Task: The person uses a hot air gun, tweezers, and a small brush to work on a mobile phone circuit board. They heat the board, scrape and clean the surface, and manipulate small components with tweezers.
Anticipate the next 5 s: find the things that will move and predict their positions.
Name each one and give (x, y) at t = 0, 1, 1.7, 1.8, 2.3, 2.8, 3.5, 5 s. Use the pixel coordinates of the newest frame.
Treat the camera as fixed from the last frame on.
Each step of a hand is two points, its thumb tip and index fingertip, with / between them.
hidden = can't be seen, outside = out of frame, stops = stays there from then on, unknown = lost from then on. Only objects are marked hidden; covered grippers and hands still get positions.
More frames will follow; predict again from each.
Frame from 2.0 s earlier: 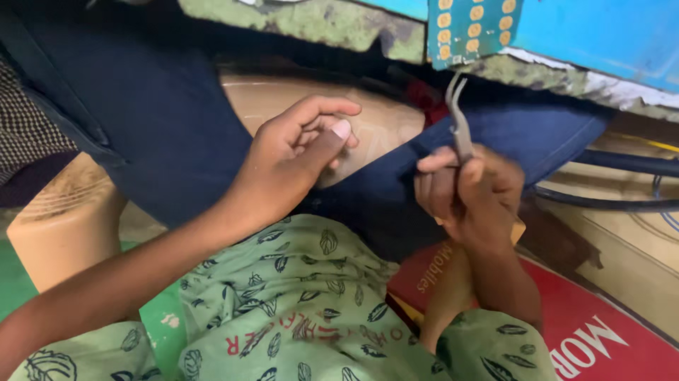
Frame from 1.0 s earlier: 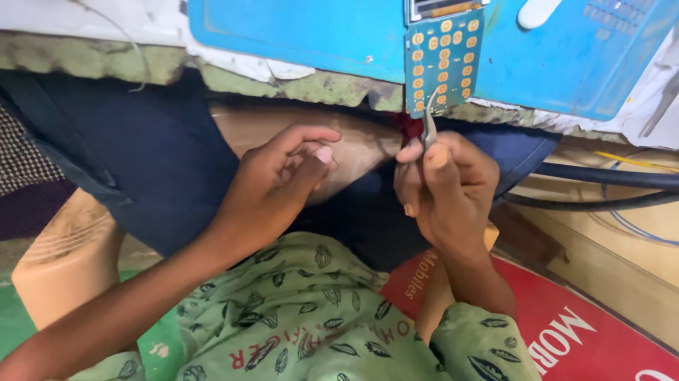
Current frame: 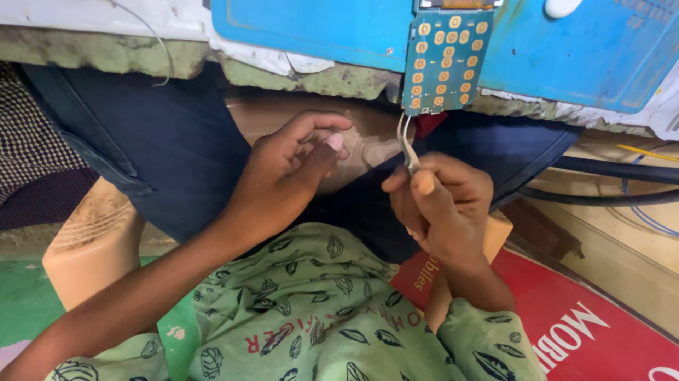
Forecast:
curved metal tweezers: (411, 157) (454, 152) (445, 136) (444, 134) (443, 132) (436, 164) (494, 131) (528, 131)
phone circuit board with screen: (448, 51) (482, 64) (459, 56) (458, 53) (456, 49) (448, 37) (448, 37) (448, 15)
left hand: (340, 147)/(349, 125) (332, 156)/(341, 126) (316, 134)/(328, 115) (316, 132)/(327, 114) (316, 132)/(327, 114) (319, 130)/(327, 117) (282, 122)/(283, 88) (318, 89)/(338, 28)
right hand: (427, 174)/(393, 184) (461, 170)/(434, 185) (445, 152)/(426, 164) (445, 150)/(426, 161) (444, 147)/(424, 161) (450, 173)/(461, 162) (500, 161)/(509, 139) (518, 138)/(538, 117)

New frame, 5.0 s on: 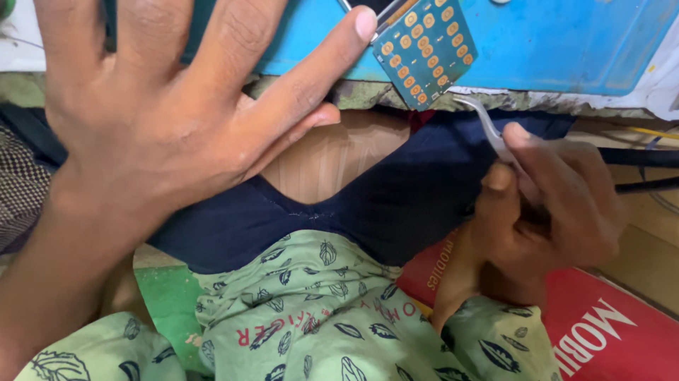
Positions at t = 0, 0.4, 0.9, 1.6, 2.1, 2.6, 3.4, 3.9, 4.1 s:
curved metal tweezers: (504, 151) (476, 131) (602, 61) (601, 23) stops
phone circuit board with screen: (412, 37) (409, 35) outside outside outside outside (404, 9) stops
metal scalpel: hidden hidden hidden outside outside outside (446, 78) (494, 95) (491, 94)
left hand: (278, 129)/(292, 67) (281, 125)/(298, 55) (291, 106)/(316, 20) (299, 82)/outside (315, 80)/outside (291, 87)/outside (273, 96)/(290, 5) (269, 93)/(291, 6) (271, 89)/(294, 7)
right hand: (499, 155)/(518, 133) (482, 143)/(493, 116) (575, 83)/(616, 37) (662, 37)/outside unknown

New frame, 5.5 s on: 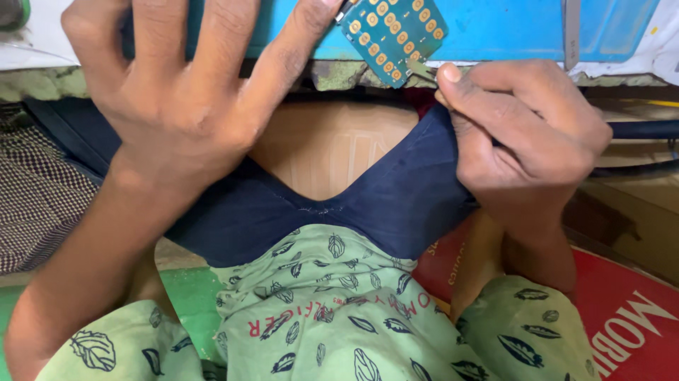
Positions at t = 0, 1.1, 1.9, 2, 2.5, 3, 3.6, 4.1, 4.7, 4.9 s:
phone circuit board with screen: (384, 26) (383, 20) (365, 16) (363, 15) (352, 13) (348, 11) (353, 7) (353, 6) (353, 10) (350, 0)
metal scalpel: (437, 78) (483, 92) (500, 109) (499, 119) (512, 123) (560, 153) (501, 154) (501, 167) (552, 137) (534, 149)
left hand: (262, 95)/(287, 30) (248, 83)/(282, 27) unknown
right hand: (456, 94)/(453, 85) (476, 103)/(460, 84) (480, 106)/(458, 91) (473, 104)/(456, 95) (497, 129)/(503, 107) (522, 161)/(524, 96) (467, 144)/(459, 115) (457, 135)/(458, 113) (467, 116)/(467, 86) (482, 115)/(484, 85)

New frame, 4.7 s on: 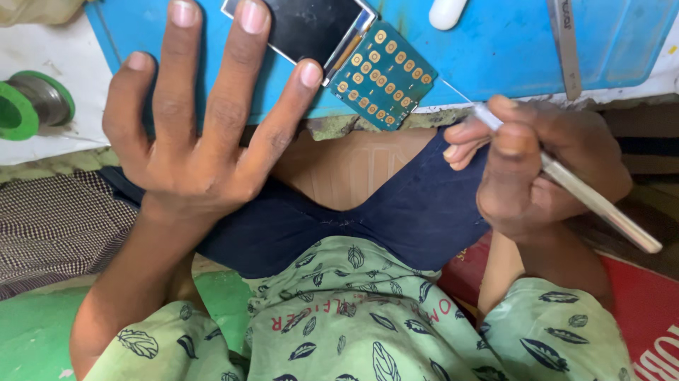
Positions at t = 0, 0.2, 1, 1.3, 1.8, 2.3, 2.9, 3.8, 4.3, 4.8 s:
phone circuit board with screen: (348, 53) (342, 48) (362, 25) (372, 22) (380, 42) (383, 66) (391, 68) (418, 77) (406, 81) (408, 81)
metal scalpel: (554, 169) (538, 178) (603, 166) (632, 156) (621, 146) (600, 112) (507, 182) (497, 172) (515, 172) (453, 185)
left hand: (262, 106)/(292, 64) (272, 102)/(299, 53) (243, 52)/outside (229, 39)/(263, 16) (302, 91)/outside (294, 105)/(322, 3) (323, 140)/(299, 44) (314, 116)/(301, 87) (311, 115)/(306, 79) (309, 118)/(314, 70)
right hand: (465, 149)/(465, 118) (482, 145)/(484, 115) (572, 129)/(596, 87) (609, 118)/(638, 71) (589, 117)/(629, 73) (581, 90)/(614, 70) (482, 165)/(497, 133) (486, 179)/(502, 149) (498, 156)/(504, 124) (441, 172)/(451, 153)

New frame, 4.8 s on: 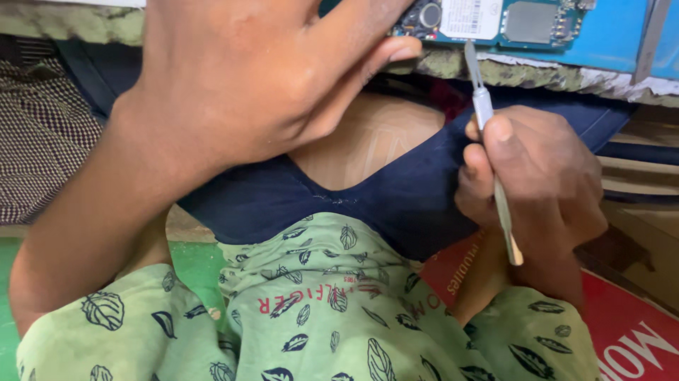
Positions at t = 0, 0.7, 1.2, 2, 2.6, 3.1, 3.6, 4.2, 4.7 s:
metal scalpel: (493, 159) (494, 166) (476, 155) (463, 156) (506, 179) (459, 156) (453, 149) (498, 183) (447, 127)
left hand: (358, 51)/outside (339, 58)/outside (333, 58)/outside (332, 54)/outside (342, 55)/outside (344, 52)/outside (336, 57)/outside (335, 57)/outside (379, 58)/(388, 3)
right hand: (484, 143)/(498, 123) (466, 149)/(475, 133) (456, 131)/(456, 125) (442, 120)/(453, 103) (468, 127)/(481, 103) (459, 111)/(445, 88) (444, 112)/(444, 96) (442, 129)/(451, 105) (435, 98)/(439, 81)

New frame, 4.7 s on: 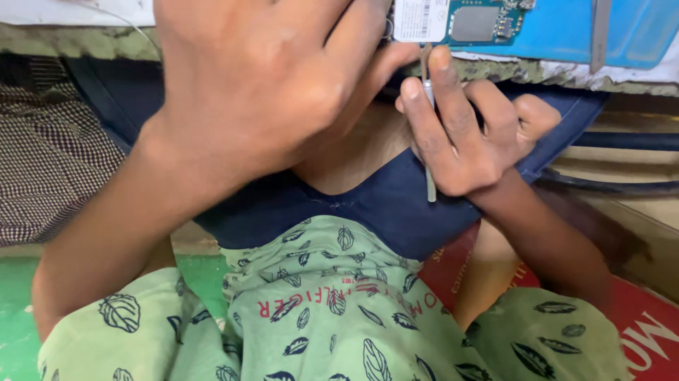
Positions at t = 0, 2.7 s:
phone circuit board with screen: (440, 19) (486, 27)
metal scalpel: (429, 122) (543, 75)
left hand: (353, 58)/(354, 9) (311, 49)/(316, 24)
right hand: (416, 95)/(416, 79) (510, 143)/(521, 108)

